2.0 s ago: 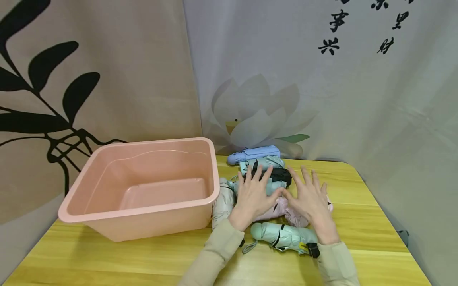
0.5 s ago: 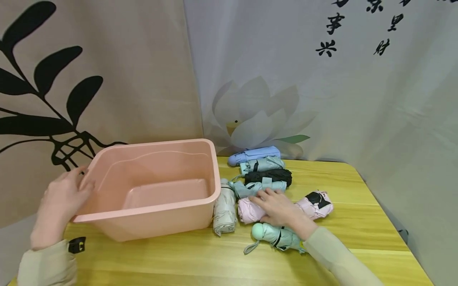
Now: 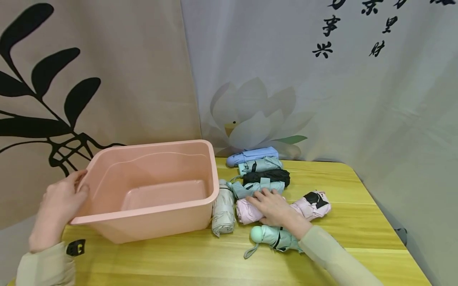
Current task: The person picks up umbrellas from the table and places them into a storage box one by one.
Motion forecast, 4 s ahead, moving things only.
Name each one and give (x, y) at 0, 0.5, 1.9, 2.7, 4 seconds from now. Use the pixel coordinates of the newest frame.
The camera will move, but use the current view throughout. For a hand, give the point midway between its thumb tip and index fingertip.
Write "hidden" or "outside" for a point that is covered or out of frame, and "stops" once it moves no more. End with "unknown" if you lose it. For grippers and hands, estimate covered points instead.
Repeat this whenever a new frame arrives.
pink plastic storage box: (147, 191) (146, 191) (141, 207) stops
plain pink folded umbrella: (261, 210) (261, 209) (261, 208) (258, 195) (244, 164)
left hand: (83, 176) (80, 177) (76, 186) stops
right hand: (248, 209) (248, 210) (250, 207) (251, 194) (238, 164)

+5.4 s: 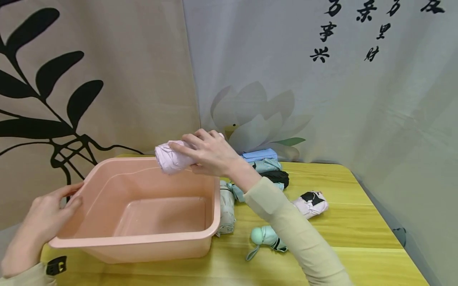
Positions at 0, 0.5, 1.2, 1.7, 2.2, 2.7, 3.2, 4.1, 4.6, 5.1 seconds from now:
plain pink folded umbrella: (183, 154) (152, 164) (127, 187) (117, 202) (124, 210) (131, 213) (135, 217) (135, 216) (136, 217) (152, 224)
right hand: (177, 155) (146, 166) (117, 191) (108, 204) (113, 215) (123, 220) (129, 221) (129, 220) (129, 220) (122, 214)

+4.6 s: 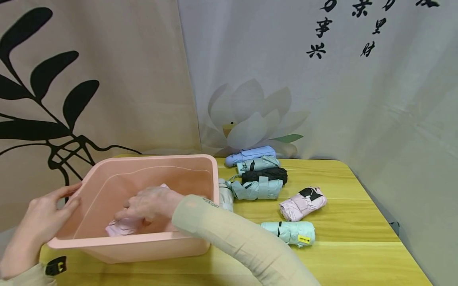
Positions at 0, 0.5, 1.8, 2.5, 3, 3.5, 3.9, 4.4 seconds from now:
plain pink folded umbrella: (135, 216) (151, 223) stops
right hand: (128, 220) (121, 213) (194, 163) (235, 175) (246, 185) (247, 190) stops

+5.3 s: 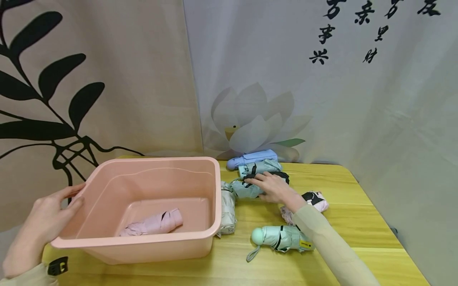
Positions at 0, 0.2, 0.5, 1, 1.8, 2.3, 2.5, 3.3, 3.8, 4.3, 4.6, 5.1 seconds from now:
pink plastic storage box: (143, 209) (143, 209) (143, 209) (144, 209) (144, 209) (144, 209) (143, 209) (145, 209) (155, 208) (171, 206) stops
gray-blue folded umbrella: (257, 188) (257, 185) (257, 180) (257, 171) (250, 158) (241, 153) (238, 151) (204, 146) (183, 153) (171, 159) (164, 166) (165, 179)
left hand: (80, 189) (81, 189) (80, 189) (80, 189) (81, 189) (81, 189) (81, 189) (83, 190) (94, 188) (109, 186) stops
right hand: (247, 188) (247, 185) (247, 180) (248, 173) (241, 159) (233, 154) (229, 153) (199, 146) (180, 152) (166, 159) (160, 166) (159, 179)

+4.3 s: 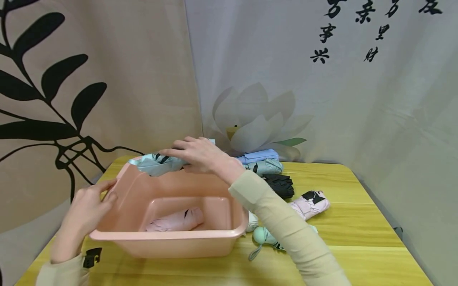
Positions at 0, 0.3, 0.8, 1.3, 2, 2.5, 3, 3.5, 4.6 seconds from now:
gray-blue folded umbrella: (172, 159) (166, 165) (167, 178) (164, 191) (166, 204) (168, 206) (172, 201) stops
right hand: (168, 159) (161, 165) (161, 178) (156, 186) (161, 205) (159, 204) (158, 192) (163, 171) (239, 160)

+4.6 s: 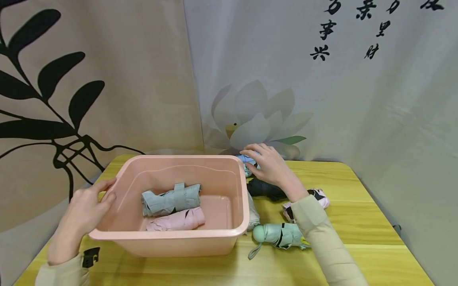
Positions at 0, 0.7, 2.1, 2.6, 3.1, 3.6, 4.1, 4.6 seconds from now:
black folded umbrella: (269, 188) (269, 188) (269, 187) (269, 186) (268, 183) (268, 177) (266, 170) (265, 163)
right hand: (238, 159) (255, 177) (256, 188) (256, 186) (257, 183) (258, 176) (258, 170) (258, 164)

